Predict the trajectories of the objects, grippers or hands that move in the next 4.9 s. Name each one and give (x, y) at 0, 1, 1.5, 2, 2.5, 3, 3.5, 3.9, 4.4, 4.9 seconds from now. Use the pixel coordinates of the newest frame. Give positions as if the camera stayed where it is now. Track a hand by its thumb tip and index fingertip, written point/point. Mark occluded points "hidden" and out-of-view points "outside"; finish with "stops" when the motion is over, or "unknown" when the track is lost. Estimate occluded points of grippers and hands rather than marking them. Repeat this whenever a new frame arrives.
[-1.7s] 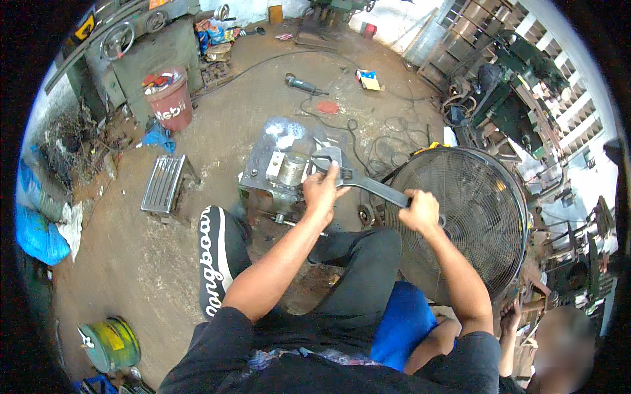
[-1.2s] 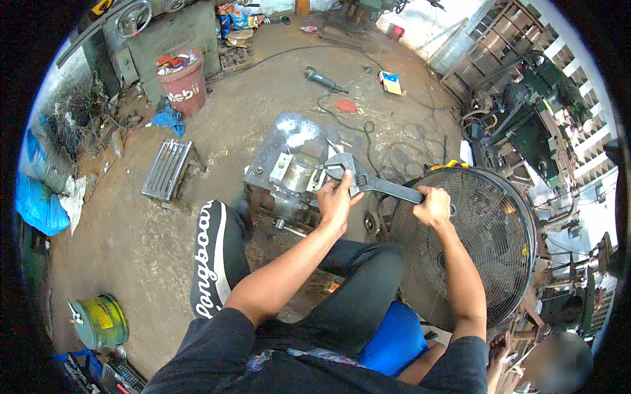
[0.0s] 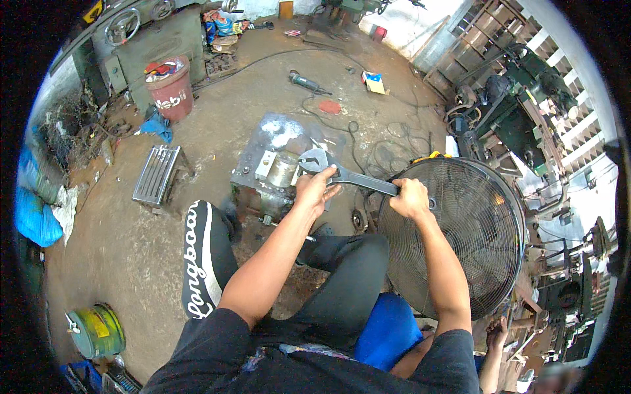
large adjustable wrench: (361, 180) (359, 179) (358, 180) (357, 179) (361, 185) (364, 183) (360, 198) (355, 210) (358, 203) (357, 146)
left hand: (334, 165)/(330, 167) (336, 172)/(328, 172) (334, 168)/(328, 170) (328, 170)/(323, 168) (321, 174)/(307, 159) (346, 187)/(339, 177) (339, 199)/(339, 187) (330, 193)/(337, 187) (343, 208)/(336, 187) (346, 159)/(336, 151)
right hand: (397, 198)/(393, 186) (396, 197)/(392, 186) (393, 198)/(389, 189) (389, 200)/(387, 191) (399, 207)/(399, 198) (404, 208)/(405, 196) (400, 230)/(404, 222) (391, 255)/(397, 247) (400, 242)/(404, 233) (399, 138)/(398, 133)

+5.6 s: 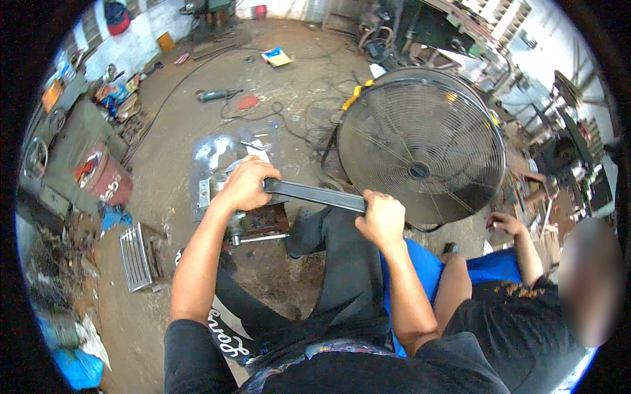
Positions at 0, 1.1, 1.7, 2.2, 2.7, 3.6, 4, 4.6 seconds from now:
large adjustable wrench: (301, 192) (296, 186) (303, 188) (295, 198) (292, 198) (289, 216) (297, 198) (280, 124)
left hand: (265, 195)/(276, 181) (262, 185)/(274, 172) (270, 197)/(272, 175) (254, 194)/(266, 185) (253, 196)/(264, 187) (254, 205)/(267, 196) (263, 195)/(273, 184) (267, 156)/(258, 148)
right hand: (365, 214)/(367, 203) (342, 212)/(356, 202) (349, 220)/(351, 204) (347, 222)/(350, 215) (344, 224)/(349, 229) (334, 246)/(342, 261) (358, 228)/(372, 219) (313, 94)/(310, 94)

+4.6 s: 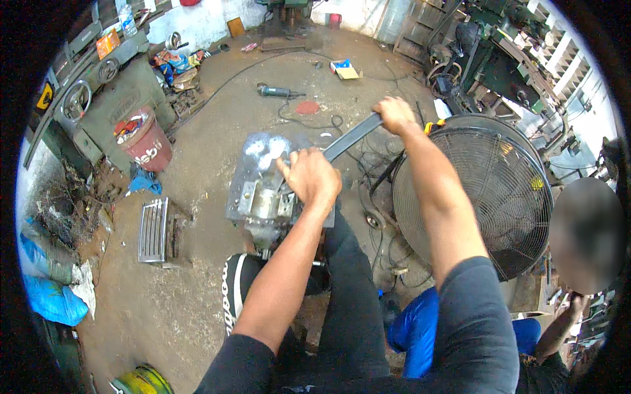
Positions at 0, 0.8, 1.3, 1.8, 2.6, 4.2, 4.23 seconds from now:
large adjustable wrench: (343, 143) (325, 236) (329, 230) (332, 229) (338, 232) (350, 137) (359, 145)
left hand: (324, 173)/(315, 163) (298, 222)/(306, 213) (299, 215)/(305, 203) (299, 212)/(308, 198) (303, 212)/(310, 199) (337, 176)/(321, 155) (338, 181)/(326, 158)
right hand: (382, 119)/(379, 118) (362, 289)/(374, 278) (360, 282)/(374, 272) (368, 281)/(381, 271) (371, 285)/(386, 273) (370, 102)/(361, 91) (386, 115)/(379, 103)

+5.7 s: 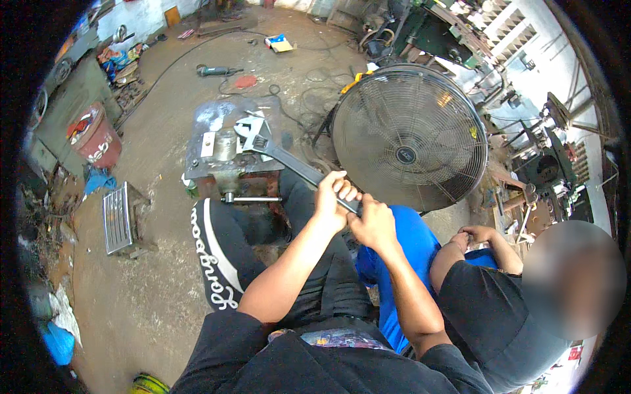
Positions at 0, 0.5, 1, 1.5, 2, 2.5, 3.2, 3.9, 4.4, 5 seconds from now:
large adjustable wrench: (301, 168) (298, 165) (288, 180) (290, 174) (290, 175) (299, 109) (297, 154) (305, 138) (293, 99) (284, 173)
left hand: (342, 170)/(334, 189) (343, 172)/(335, 189) (330, 198)/(318, 214) (294, 205)/(289, 194) (267, 135)/(255, 128) (256, 111)/(249, 113) (255, 123)/(249, 121) (253, 116)/(250, 116) (249, 111)/(242, 113) (251, 124)/(249, 124)
right hand: (351, 215)/(364, 206) (355, 215)/(365, 207) (337, 250)/(350, 236) (341, 228)/(342, 211) (340, 218)/(340, 200) (341, 95)/(341, 96) (338, 178)/(347, 171) (354, 148)/(355, 149) (329, 82)/(328, 81) (331, 219)/(340, 205)

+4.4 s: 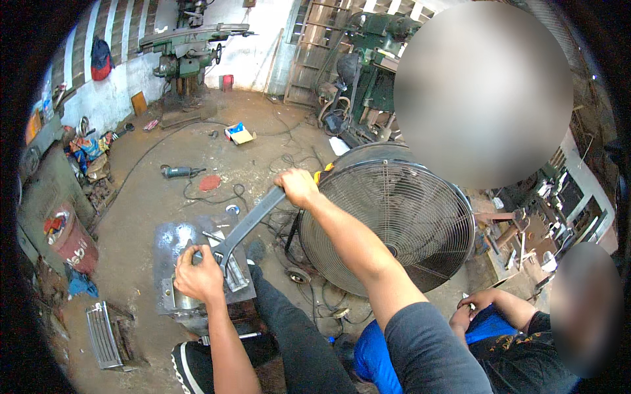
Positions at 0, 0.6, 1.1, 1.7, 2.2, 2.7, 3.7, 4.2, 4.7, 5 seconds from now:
large adjustable wrench: (248, 223) (254, 315) (253, 313) (265, 287) (257, 281) (259, 286) (257, 291) (260, 232) (209, 218) (267, 261)
left hand: (202, 249)/(196, 251) (208, 262)/(207, 261) (213, 268)/(212, 265) (205, 252)/(205, 252) (199, 240)/(199, 237) (204, 248)/(204, 248) (203, 254)/(204, 254) (211, 252)/(206, 249) (198, 259)/(186, 258) (204, 264)/(197, 262)
right hand: (286, 190)/(284, 188) (315, 351)/(321, 336) (307, 348)/(311, 332) (318, 311)/(331, 298) (298, 325)/(307, 289) (302, 327)/(313, 293) (308, 312)/(316, 300) (299, 206)/(297, 200) (222, 180)/(217, 178) (322, 249)/(324, 241)

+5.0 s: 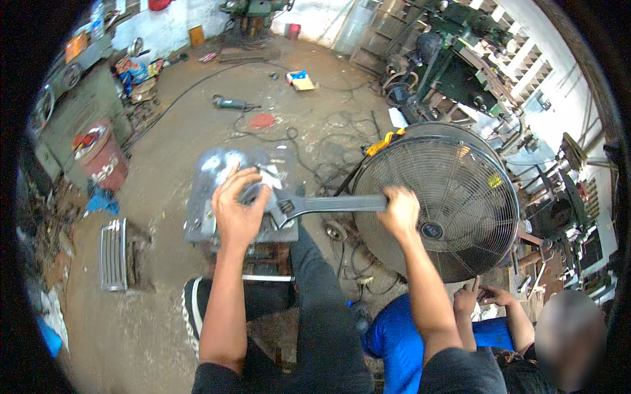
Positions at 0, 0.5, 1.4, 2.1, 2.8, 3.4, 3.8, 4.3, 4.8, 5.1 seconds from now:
large adjustable wrench: (325, 205) (312, 258) (308, 252) (316, 261) (311, 262) (311, 272) (276, 284) (277, 270) (276, 281) (290, 287)
left hand: (261, 191)/(254, 188) (330, 266)/(355, 281) (340, 258)/(346, 273) (241, 212)/(292, 196) (242, 195)/(291, 201) (240, 191)/(280, 197) (239, 189)/(271, 202) (239, 186)/(267, 194) (244, 202)/(276, 198) (231, 242)/(232, 240)
right hand: (378, 208)/(383, 201) (352, 324)/(369, 299) (356, 305)/(363, 311) (356, 308)/(364, 315) (352, 307)/(357, 324) (347, 311)/(343, 325) (294, 332)/(300, 349) (286, 336)/(296, 333) (288, 336)/(287, 319) (300, 346)/(299, 327)

